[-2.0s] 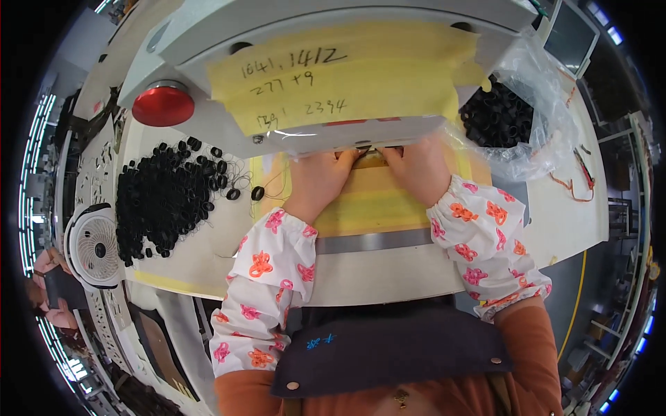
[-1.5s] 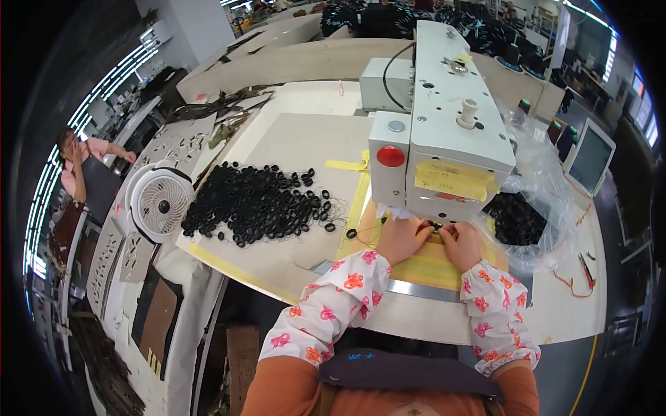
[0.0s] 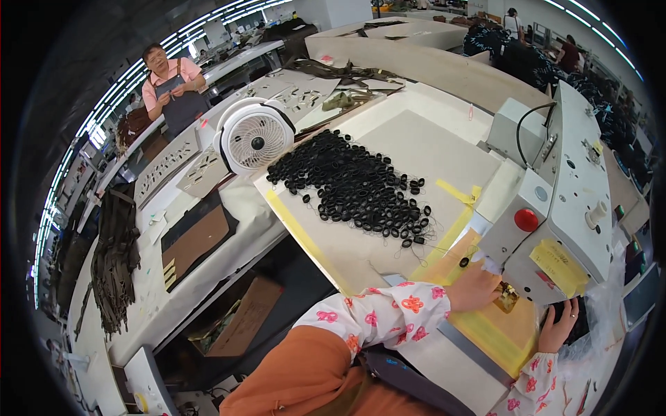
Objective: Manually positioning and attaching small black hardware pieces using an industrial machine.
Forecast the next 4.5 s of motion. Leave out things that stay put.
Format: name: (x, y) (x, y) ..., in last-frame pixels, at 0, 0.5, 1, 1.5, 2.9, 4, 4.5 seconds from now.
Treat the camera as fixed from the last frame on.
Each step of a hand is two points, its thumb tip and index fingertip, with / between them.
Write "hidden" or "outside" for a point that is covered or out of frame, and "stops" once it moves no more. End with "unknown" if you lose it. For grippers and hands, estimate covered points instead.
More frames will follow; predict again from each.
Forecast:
left hand: (495, 295)/(495, 278) (501, 287)/(501, 277) (497, 293)/(506, 280) (496, 284)/(492, 282) (498, 268)/(500, 263) (495, 297)/(502, 280) (501, 295)/(502, 276)
right hand: (555, 309)/(569, 297) (561, 311)/(572, 303) (573, 318)/(580, 312) (575, 321)/(586, 315) (570, 321)/(578, 319) (557, 324)/(564, 318) (558, 327)/(564, 321)

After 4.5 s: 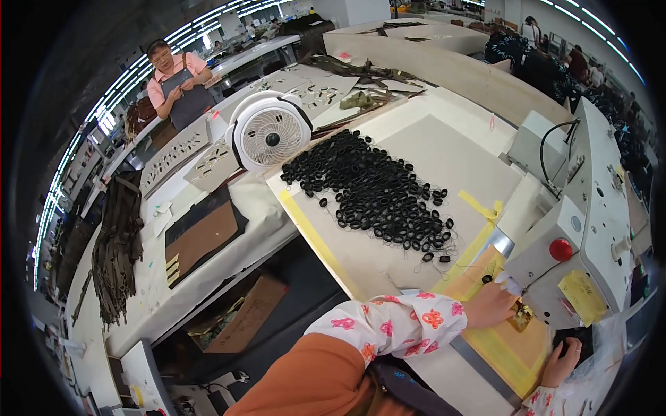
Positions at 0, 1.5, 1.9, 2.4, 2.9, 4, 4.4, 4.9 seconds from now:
small black loop: hidden (557, 338) (533, 330) (538, 329) (527, 332) (521, 328) (524, 324) (528, 318)
left hand: (513, 312)/(515, 293) (502, 300)/(505, 305) (498, 310)/(501, 313) (510, 306)/(508, 304) (505, 325)/(508, 318) (503, 327)/(501, 320) (506, 326)/(500, 321) (509, 313)/(508, 305)
right hand: (563, 346)/(569, 340) (542, 334)/(548, 323) (516, 328)/(520, 317) (516, 327)/(524, 317) (510, 331)/(518, 322) (503, 334)/(510, 326) (506, 332)/(515, 326) (514, 319)/(519, 315)

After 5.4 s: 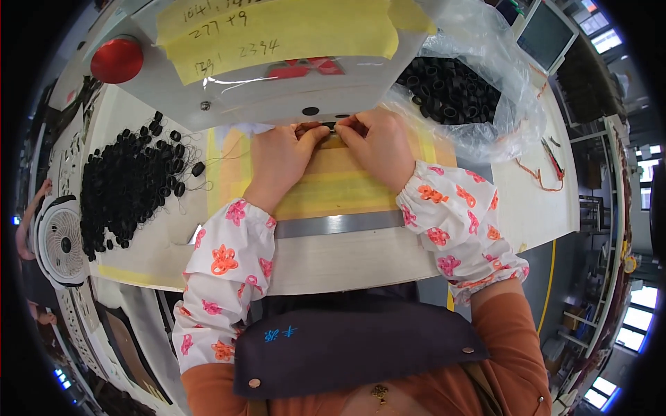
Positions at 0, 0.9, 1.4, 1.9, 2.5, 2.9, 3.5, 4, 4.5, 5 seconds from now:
small black loop: (330, 126) (327, 128) (331, 119) (240, 160) stops
left hand: (323, 129)/(318, 128) (320, 129)/(317, 124) (326, 126)/(320, 128) (329, 129)/(325, 120) (337, 134)/(343, 133) (342, 136)/(330, 145) (338, 143)/(334, 138) (344, 151)/(346, 136) (340, 145)/(335, 138) (338, 141)/(331, 136)
right hand: (344, 129)/(347, 127) (344, 128)/(352, 124) (349, 122)/(357, 117) (360, 118)/(368, 117) (343, 159)/(347, 155) (361, 159)/(360, 149) (358, 141)/(358, 131) (357, 141)/(363, 137) (352, 134)/(357, 133) (353, 132)/(358, 130)

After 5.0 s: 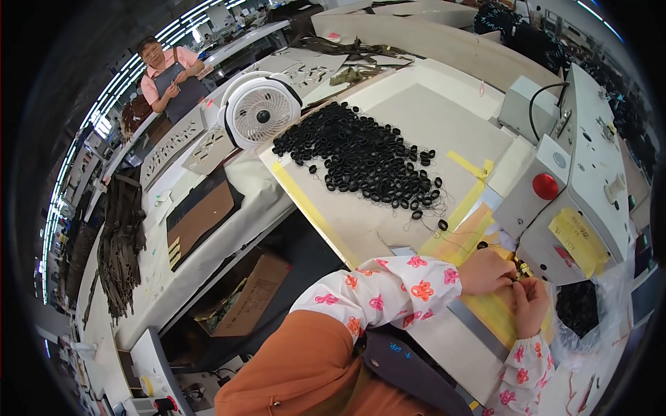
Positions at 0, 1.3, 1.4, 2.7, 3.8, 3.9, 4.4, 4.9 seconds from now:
small black loop: hidden (519, 275) (518, 274) (518, 275) (508, 266) (497, 257) (485, 249) (473, 241)
left hand: (508, 283)/(506, 276) (510, 270)/(497, 265) (512, 270)/(494, 266) (510, 269)/(504, 262) (493, 251)/(481, 248) (484, 243)/(470, 240) (489, 262)/(493, 252) (511, 269)/(506, 262)
right hand: (517, 285)/(519, 286) (516, 280)/(520, 281) (516, 280)/(520, 281) (519, 279)/(524, 279) (531, 272)/(534, 275) (536, 271)/(540, 274) (548, 276)/(552, 273) (554, 281)/(560, 270)

